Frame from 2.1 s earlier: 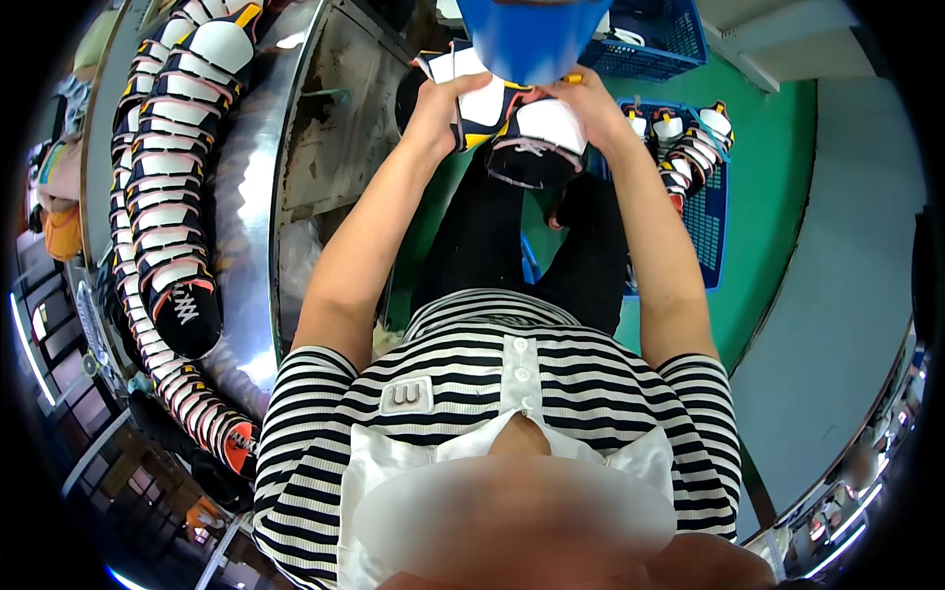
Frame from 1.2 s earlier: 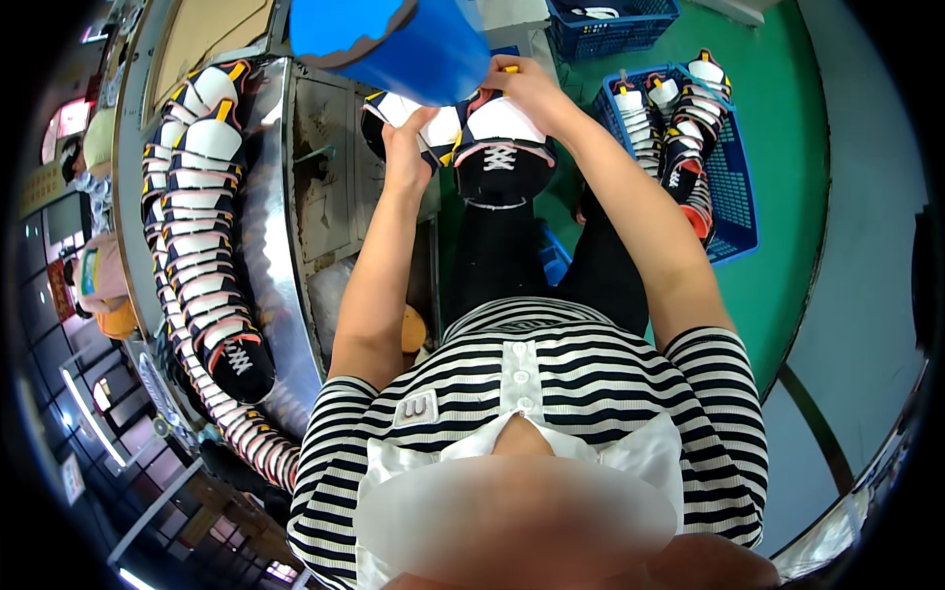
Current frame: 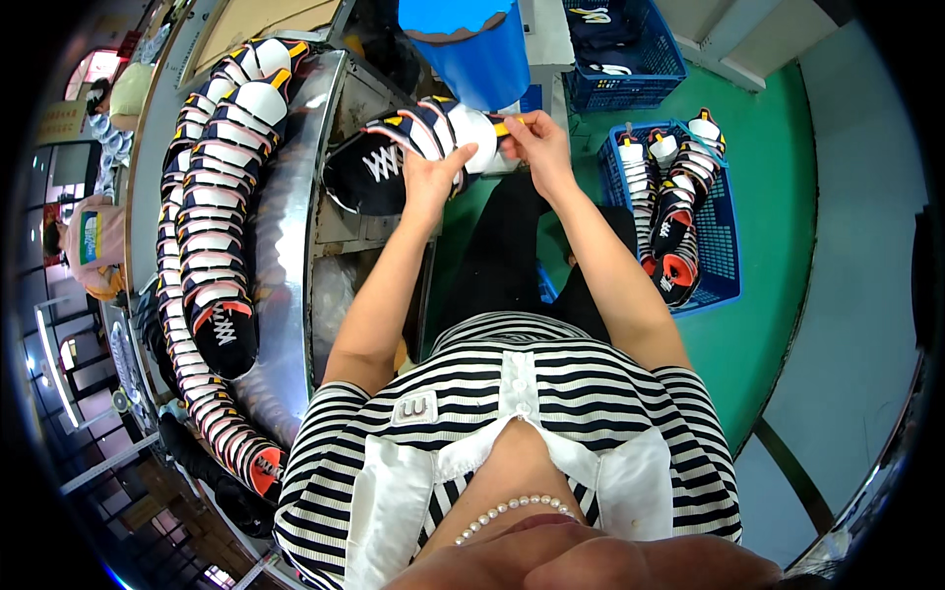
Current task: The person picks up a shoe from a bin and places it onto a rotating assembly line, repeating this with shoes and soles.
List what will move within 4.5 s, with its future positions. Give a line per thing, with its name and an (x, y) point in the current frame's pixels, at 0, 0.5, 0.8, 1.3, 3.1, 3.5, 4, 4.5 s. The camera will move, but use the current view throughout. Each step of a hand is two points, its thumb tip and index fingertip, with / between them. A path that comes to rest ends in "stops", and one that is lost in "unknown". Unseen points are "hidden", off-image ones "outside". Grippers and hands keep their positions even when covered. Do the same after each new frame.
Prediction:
small bunch of shoe uppers: (406, 155) (451, 146) (386, 181) (213, 329) hidden hidden hidden hidden
stack of nested shoe uppers: (688, 180) (688, 180) (688, 180) (688, 180) (691, 191) (698, 182) (716, 197) (595, 281)
left hand: (471, 150)/(455, 125) (470, 113)/(476, 115) (381, 148)/(387, 143) (237, 298)/(227, 301) (700, 135)/(706, 130) (710, 148)/(713, 135) (709, 223)/(756, 175) (570, 186)/(594, 221)
right hand: (509, 122)/(510, 126) (517, 102)/(521, 110) (532, 105)/(529, 112) (608, 196)/(606, 200) (681, 189)/(678, 199) (686, 187)/(678, 199) (690, 236)/(690, 224) (599, 244)/(570, 271)

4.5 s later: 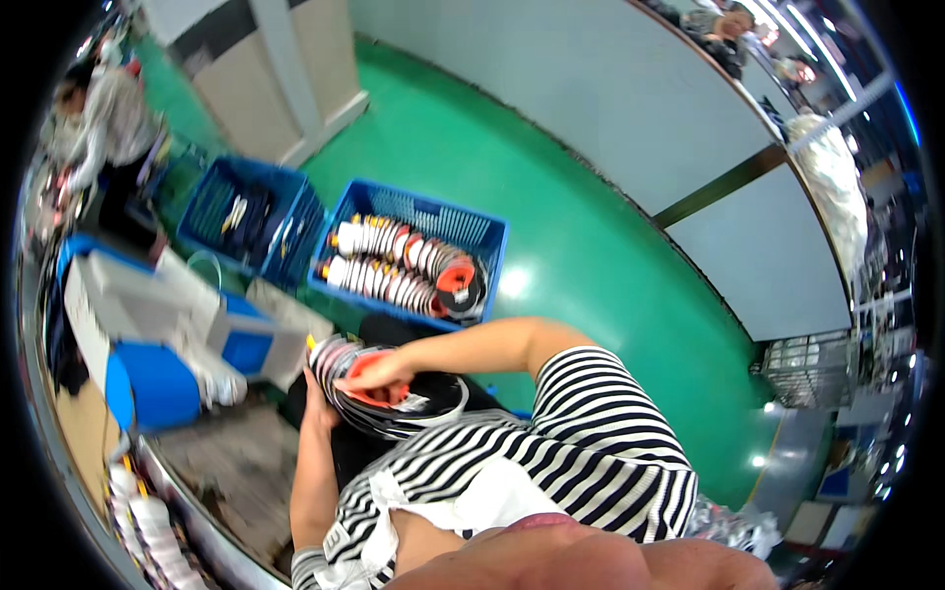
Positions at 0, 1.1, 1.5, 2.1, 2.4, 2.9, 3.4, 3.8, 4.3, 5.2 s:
stack of nested shoe uppers: (384, 391) (358, 418) (370, 411) (370, 411) (370, 411) (370, 411) (370, 411) (370, 411) (364, 379) (373, 402)
small bunch of shoe uppers: hidden hidden (295, 447) (226, 464) (214, 426) (262, 502) (219, 454) (234, 424) outside hidden
black and white shoe upper: hidden hidden hidden (271, 433) (263, 416) (262, 422) hidden hidden hidden hidden
left hand: (307, 364)/(346, 359) (351, 398)/(362, 399) (277, 436)/(289, 416) (228, 442)/(235, 433) (214, 407)/(220, 397) (246, 471)/(253, 458) (219, 426)/(212, 419) (206, 405)/(212, 394) outside (242, 446)/(254, 420)
right hand: (333, 386)/(358, 411) (362, 371)/(360, 357) (287, 396)/(289, 388) (238, 414)/(238, 412) (228, 382)/(231, 382) (241, 376)/(243, 363) (226, 390)/(228, 389) (220, 359)/(226, 364) (349, 359)/(332, 345) (271, 436)/(235, 390)

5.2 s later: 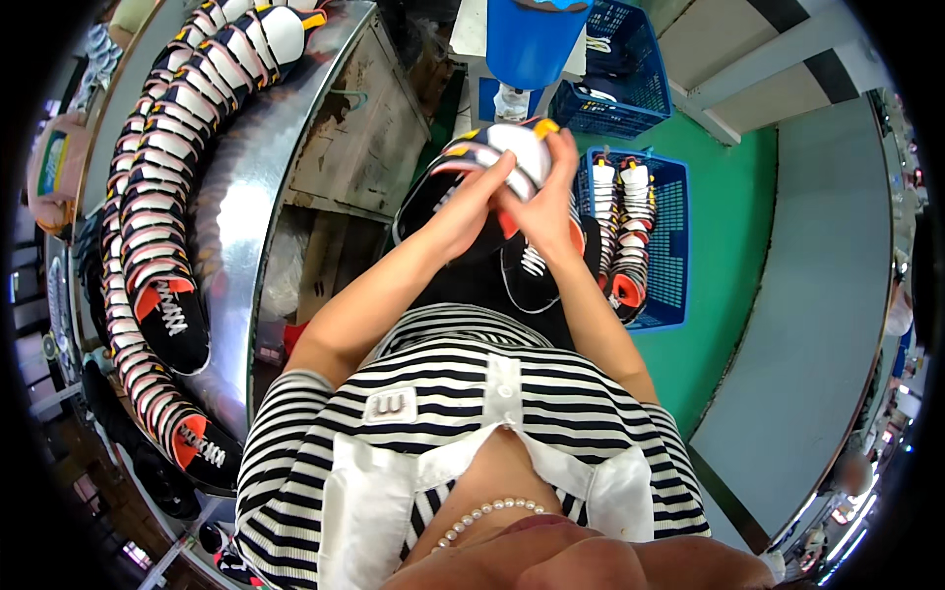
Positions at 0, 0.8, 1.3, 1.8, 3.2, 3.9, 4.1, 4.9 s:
stack of nested shoe uppers: (532, 268) (532, 268) (532, 268) (532, 268) (549, 248) (536, 250) stops
small bunch of shoe uppers: (480, 177) (439, 107) (466, 102) (431, 178) (202, 308) hidden hidden hidden
small bunch of shoe uppers: hidden hidden hidden hidden hidden (523, 193) (486, 184) (444, 108)
left hand: (504, 157)/(526, 161) (483, 103)/(484, 113) (491, 91)/(493, 93) (457, 155)/(465, 161) (199, 299)/(181, 293) (290, 253)/(294, 237) (496, 157)/(518, 164) (486, 113)/(486, 116)
right hand: (504, 182)/(554, 133) (493, 142)/(524, 128) (522, 104)/(521, 115) (540, 128)/(533, 130) (564, 222)/(574, 200) (556, 176)/(615, 149) (499, 192)/(574, 134) (489, 147)/(523, 130)

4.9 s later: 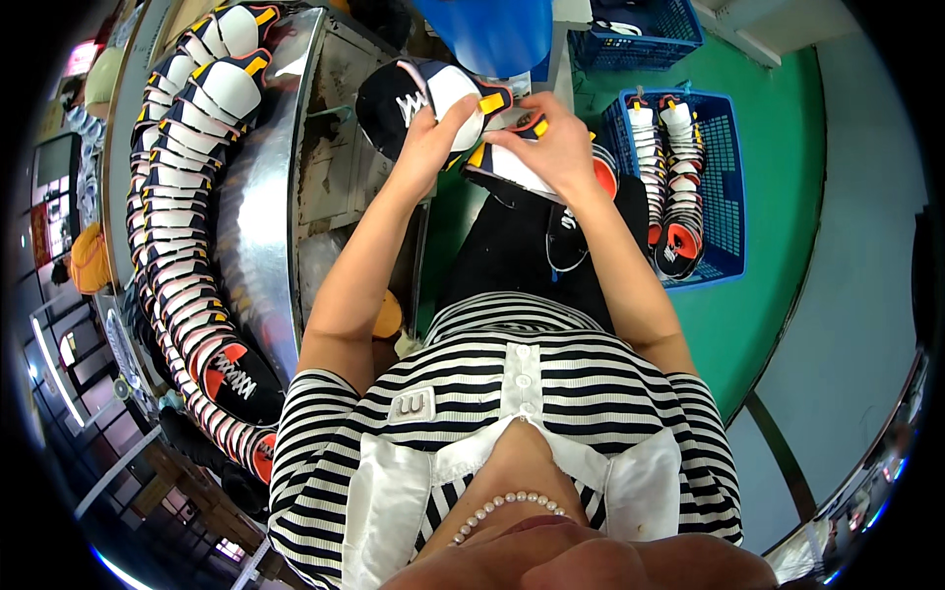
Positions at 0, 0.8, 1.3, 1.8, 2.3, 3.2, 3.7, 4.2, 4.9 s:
stack of nested shoe uppers: (576, 221) (576, 221) (576, 221) (576, 221) (576, 221) (587, 181) (452, 225) (578, 213) (528, 144)
small bunch of shoe uppers: (425, 108) (447, 91) (377, 193) (416, 100) (422, 126) (235, 361) hidden hidden hidden
black and white shoe upper: (514, 162) (519, 147) (538, 146) hidden hidden hidden hidden hidden hidden
black and white shoe upper: hidden hidden hidden hidden hidden hidden hidden (452, 147) (445, 87)
left hand: (474, 103)/(479, 101) (473, 77)/(480, 75) (417, 153)/(425, 147) (472, 100)/(464, 81) (399, 90)/(421, 85) (202, 323)/(198, 320) (503, 170)/(531, 158) (522, 140)/(532, 132) (475, 74)/(485, 74)
right hand: (488, 140)/(527, 107) (517, 80)/(519, 90) (587, 85)/(583, 87) (514, 82)/(516, 89) (576, 111)/(585, 92) (631, 134)/(648, 108) (519, 204)/(581, 123) (553, 152)/(568, 120) (520, 77)/(519, 82)

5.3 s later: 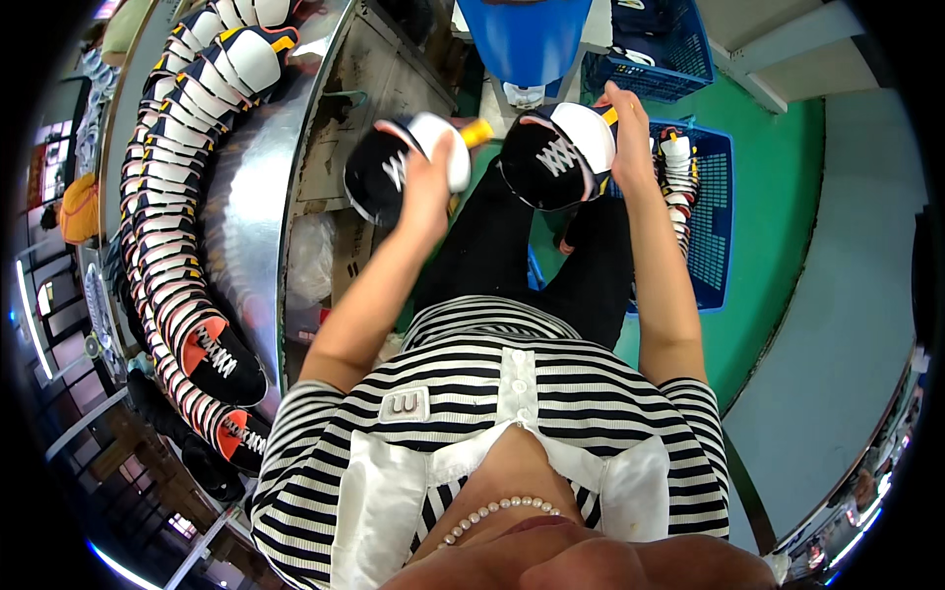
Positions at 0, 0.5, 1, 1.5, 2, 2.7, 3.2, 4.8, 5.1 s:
black and white shoe upper: (406, 165) (430, 97) (439, 139) (258, 411) (220, 392) hidden hidden hidden hidden
long row of nested shoe uppers: (177, 199) (177, 199) (177, 199) (177, 199) (167, 230) (167, 205) stops
stack of nested shoe uppers: (679, 184) (679, 184) (679, 184) (679, 184) (679, 184) (679, 184) (660, 233) (640, 264) (566, 240)
left hand: (449, 133)/(462, 128) (495, 98)/(488, 81) (416, 95)/(435, 92) (226, 368)/(223, 381) (190, 332)/(187, 332) (448, 250)/(450, 221) (662, 220)/(666, 205) (669, 195)/(660, 189) (640, 216)/(629, 207)
right hand: (610, 88)/(601, 97) (535, 94)/(537, 99) (548, 105)/(545, 106) (279, 91)/(315, 52) (242, 26)/outside (552, 183)/(546, 170) (652, 290)/(682, 280) (687, 303)/(686, 281) (569, 271)/(605, 261)

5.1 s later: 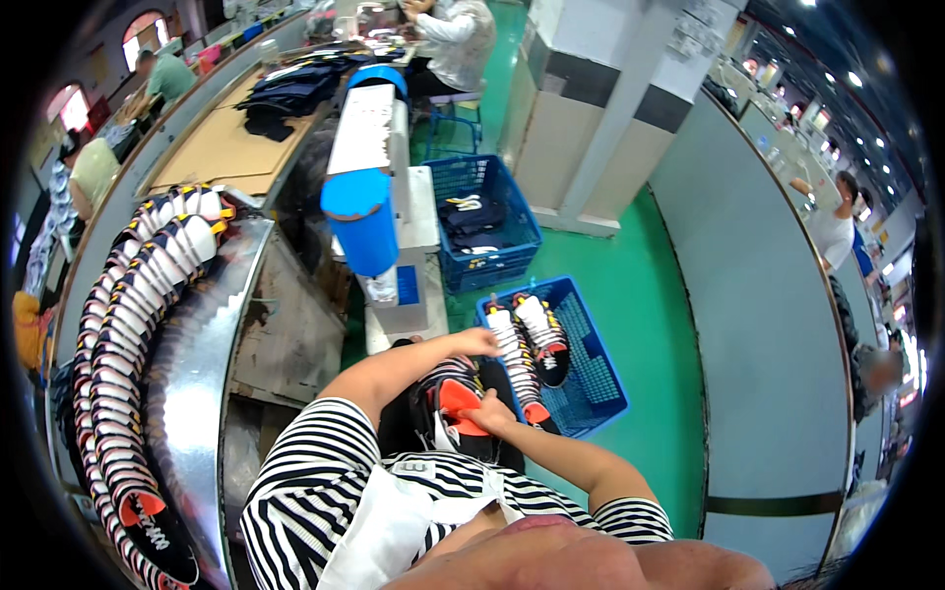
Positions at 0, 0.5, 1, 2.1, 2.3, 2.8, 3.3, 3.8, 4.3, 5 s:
stack of nested shoe uppers: (455, 401) (431, 391) (441, 396) stops
small bunch of shoe uppers: hidden hidden (381, 370) (344, 282) (359, 288) (353, 345) (320, 295) (346, 304) (321, 319) (334, 316)
left hand: (501, 352)/(492, 352) (452, 393)/(445, 406) (403, 378)/(414, 370) (367, 277)/(371, 276) (366, 268)/(373, 268) (376, 327)/(378, 319) (364, 290)/(359, 281) (353, 269)/(360, 271) (357, 304)/(347, 293) (339, 289)/(343, 292)
right hand: (457, 413)/(488, 400) (457, 388)/(465, 373) (437, 327)/(439, 333) (391, 279)/(390, 284) (397, 271)/(394, 279) (409, 290)/(407, 302) (389, 288)/(396, 287) (401, 262)/(401, 267) (382, 288)/(381, 289) (417, 289)/(422, 295)

